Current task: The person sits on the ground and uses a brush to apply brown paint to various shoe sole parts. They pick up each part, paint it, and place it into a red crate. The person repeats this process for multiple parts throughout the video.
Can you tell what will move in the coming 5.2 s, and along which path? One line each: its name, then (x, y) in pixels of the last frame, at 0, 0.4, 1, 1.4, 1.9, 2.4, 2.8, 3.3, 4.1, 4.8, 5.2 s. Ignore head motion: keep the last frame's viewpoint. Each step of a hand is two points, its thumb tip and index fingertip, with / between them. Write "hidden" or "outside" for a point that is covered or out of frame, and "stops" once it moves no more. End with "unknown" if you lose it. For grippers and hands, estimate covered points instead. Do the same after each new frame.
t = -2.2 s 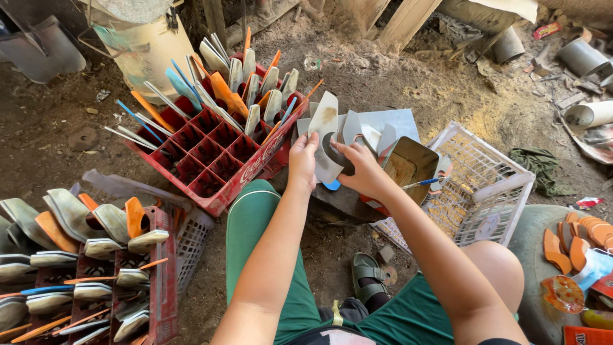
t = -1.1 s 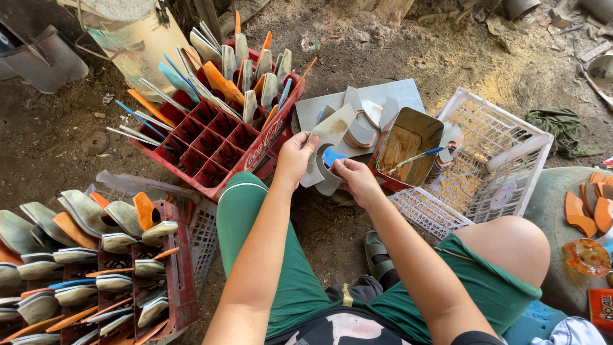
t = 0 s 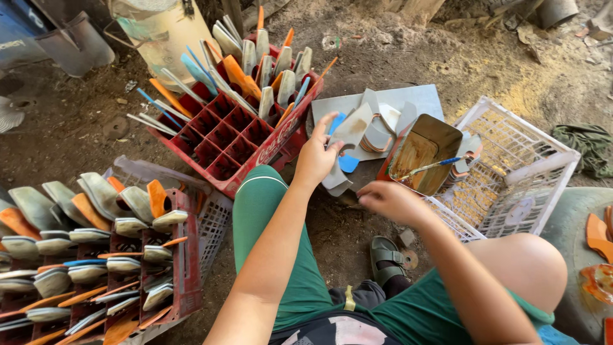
stack of curved grey sole pieces: (345, 139) (390, 138) (441, 151) (427, 152) (395, 137) (397, 134) (397, 138) (396, 127) (409, 127) stops
glue-stained blue toothbrush: (430, 167) (430, 167) (430, 167) (430, 167) hidden hidden hidden (452, 144) (433, 137) (432, 135) (414, 140)
left hand: (342, 143)/(336, 121) (375, 152)/(386, 122) (418, 193)/(420, 154) (409, 189)/(410, 157) (388, 174)/(377, 147) (389, 170)/(378, 145) (392, 175)/(379, 152) (382, 164)/(379, 137) (385, 154)/(395, 132) (376, 151)/(392, 132) (378, 154)/(393, 135)
right hand: (365, 201)/(362, 191) (410, 121)/(404, 113) (486, 104)/(454, 107) (484, 106)/(452, 106) (424, 161)/(418, 158) (426, 150)/(430, 151) (415, 148)/(415, 146) (491, 135)/(489, 136) (456, 157)/(445, 142) (455, 153)/(443, 143) (445, 159)/(431, 139)

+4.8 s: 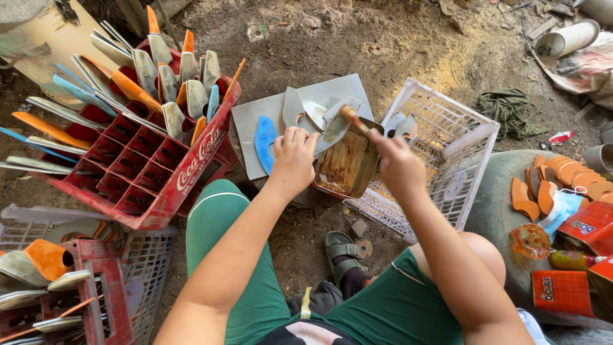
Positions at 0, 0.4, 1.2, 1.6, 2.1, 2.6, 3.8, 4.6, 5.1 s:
stack of curved grey sole pieces: (334, 127) (337, 129) (324, 122) (334, 127) (335, 129) (321, 115) (311, 119) stops
glue-stained blue toothbrush: (364, 128) (348, 135) (334, 153) (372, 112) (366, 126) (385, 113) (345, 126) (342, 130) (350, 131)
left hand: (305, 157)/(317, 135) (307, 159)/(320, 138) (310, 159)/(307, 133) (314, 163)/(317, 138) (316, 161)/(319, 139) (304, 130)/(322, 124) (289, 132)/(312, 138) stops
right hand: (384, 148)/(371, 139) (375, 156)/(358, 137) (359, 171)/(343, 154) (391, 134)/(380, 116) (383, 143)/(375, 133) (391, 132)/(389, 121) (359, 139)/(354, 135) (362, 145)/(357, 136) (366, 143)/(363, 135)

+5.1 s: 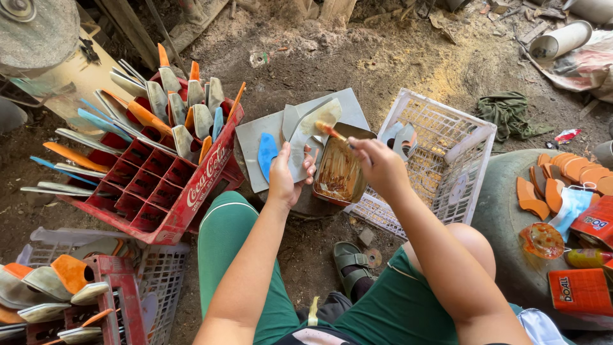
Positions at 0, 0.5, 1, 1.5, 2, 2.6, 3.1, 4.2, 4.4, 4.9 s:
stack of curved grey sole pieces: (307, 130) (310, 135) (301, 132) (306, 133) (305, 130) (299, 126) (301, 123) (314, 127) (312, 125) (322, 136)
glue-stained blue toothbrush: (339, 137) (370, 118) (336, 140) (324, 142) (338, 128) (349, 128) (353, 124) (348, 134) (375, 119) (339, 145)
left hand: (287, 143)/(307, 150) (286, 143)/(306, 152) (280, 143)/(300, 149) (286, 141)/(307, 151) (281, 142)/(306, 152) (293, 143)/(314, 129) (301, 142)/(321, 131) (297, 146)/(319, 148) (292, 147)/(317, 149) (301, 149)/(324, 156)
right hand: (357, 149)/(354, 141) (377, 134)/(378, 125) (354, 152)/(350, 150) (342, 154)/(334, 145) (353, 143)/(346, 139) (337, 152)/(336, 156) (341, 151)/(337, 152) (362, 135)/(363, 136) (377, 126)/(375, 129) (361, 138)/(367, 135)

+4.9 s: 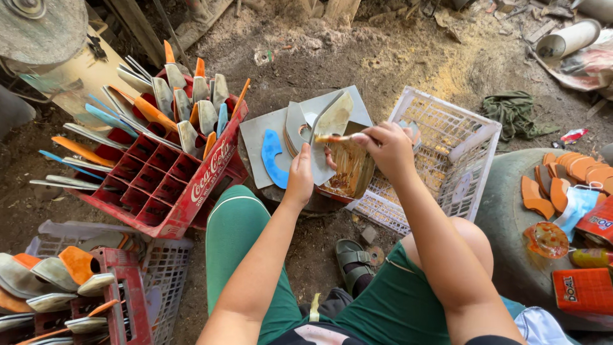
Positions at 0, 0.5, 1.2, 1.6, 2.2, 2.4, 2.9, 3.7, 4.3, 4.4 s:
stack of curved grey sole pieces: (326, 131) (327, 134) (326, 116) (334, 147) (319, 133) (323, 137) (318, 138) (327, 122) (332, 120) (333, 121)
glue-stained blue toothbrush: (343, 140) (370, 113) (388, 106) (380, 110) (369, 164) (366, 161) (358, 155) (346, 145) (351, 134) (347, 141)
left hand: (305, 144)/(327, 151) (305, 145)/(327, 152) (310, 135)/(312, 126) (314, 159)/(339, 123) (306, 160)/(303, 137) (307, 165)/(303, 142) (305, 165)/(301, 143) (314, 150)/(308, 129) (315, 148)/(315, 125) (315, 149)/(315, 125)
right hand: (365, 134)/(370, 131) (381, 119)/(388, 123) (359, 134)/(357, 141) (364, 140)/(364, 144) (388, 160)/(383, 157) (365, 163)/(363, 161) (364, 150)/(359, 148) (365, 152)/(360, 143) (369, 144)/(362, 136) (366, 147)/(359, 141)

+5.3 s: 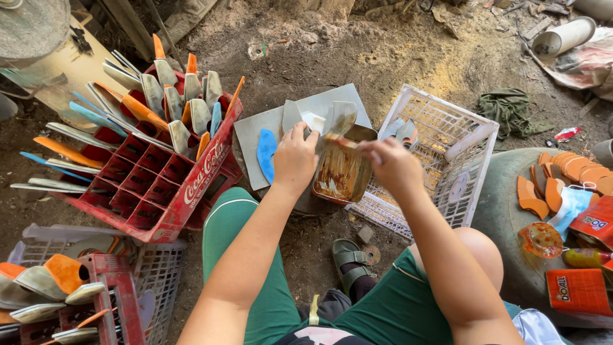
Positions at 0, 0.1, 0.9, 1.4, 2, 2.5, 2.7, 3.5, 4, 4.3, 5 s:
stack of curved grey sole pieces: (336, 127) (335, 131) (336, 140) (336, 139) (334, 138) (320, 127) (318, 130) (310, 131) (322, 140) (318, 137) (315, 133)
glue-stained blue toothbrush: (351, 145) (367, 127) (360, 137) (362, 135) (375, 128) (360, 148) (365, 143) (384, 120) (353, 134) (364, 123) (346, 133)
left hand: (315, 157)/(317, 132) (315, 157)/(318, 133) (311, 160)/(320, 140) (311, 161)/(319, 140) (304, 161)/(312, 142) (302, 158)/(305, 135) (304, 162)/(298, 126) (289, 136)/(317, 133) (305, 141)/(327, 138) (304, 141)/(325, 139) (299, 140)/(319, 135)
right hand: (370, 150)/(368, 145) (373, 139)/(374, 134) (377, 142)/(377, 136) (375, 146)/(374, 142) (384, 144)/(383, 138) (376, 154)/(375, 151) (353, 174)/(352, 173) (394, 139)/(393, 131) (362, 143)/(362, 136) (365, 141)/(366, 133) (355, 140)/(358, 139)

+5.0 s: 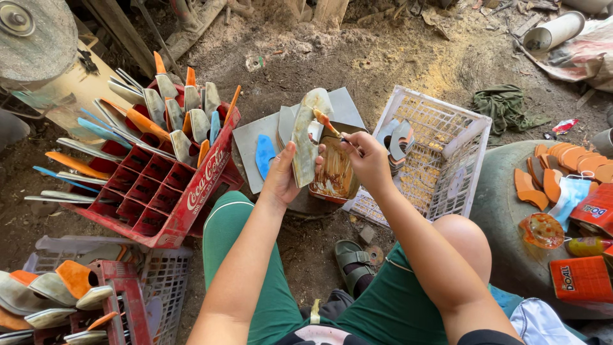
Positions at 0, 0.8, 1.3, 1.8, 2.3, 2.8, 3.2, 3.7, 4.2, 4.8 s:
glue-stained blue toothbrush: (337, 133) (348, 118) (356, 112) (358, 121) (344, 131) (322, 150) (342, 130) (367, 115) (365, 127) (329, 152)
left hand: (290, 141)/(310, 137) (297, 145)/(317, 141) (297, 146)/(317, 142) (279, 139)/(302, 138) (284, 142)/(312, 143) (287, 143)/(317, 145) (292, 145)/(319, 146) (290, 144)/(314, 144) (281, 142)/(306, 134) (283, 142)/(310, 138)
right hand: (346, 140)/(349, 138) (349, 134)/(353, 133) (360, 128)/(362, 127) (365, 133)/(366, 129) (359, 136)/(358, 128) (343, 144)/(341, 139) (357, 135)/(356, 130) (374, 123)/(377, 119) (374, 135)/(375, 128) (347, 151)/(346, 145)

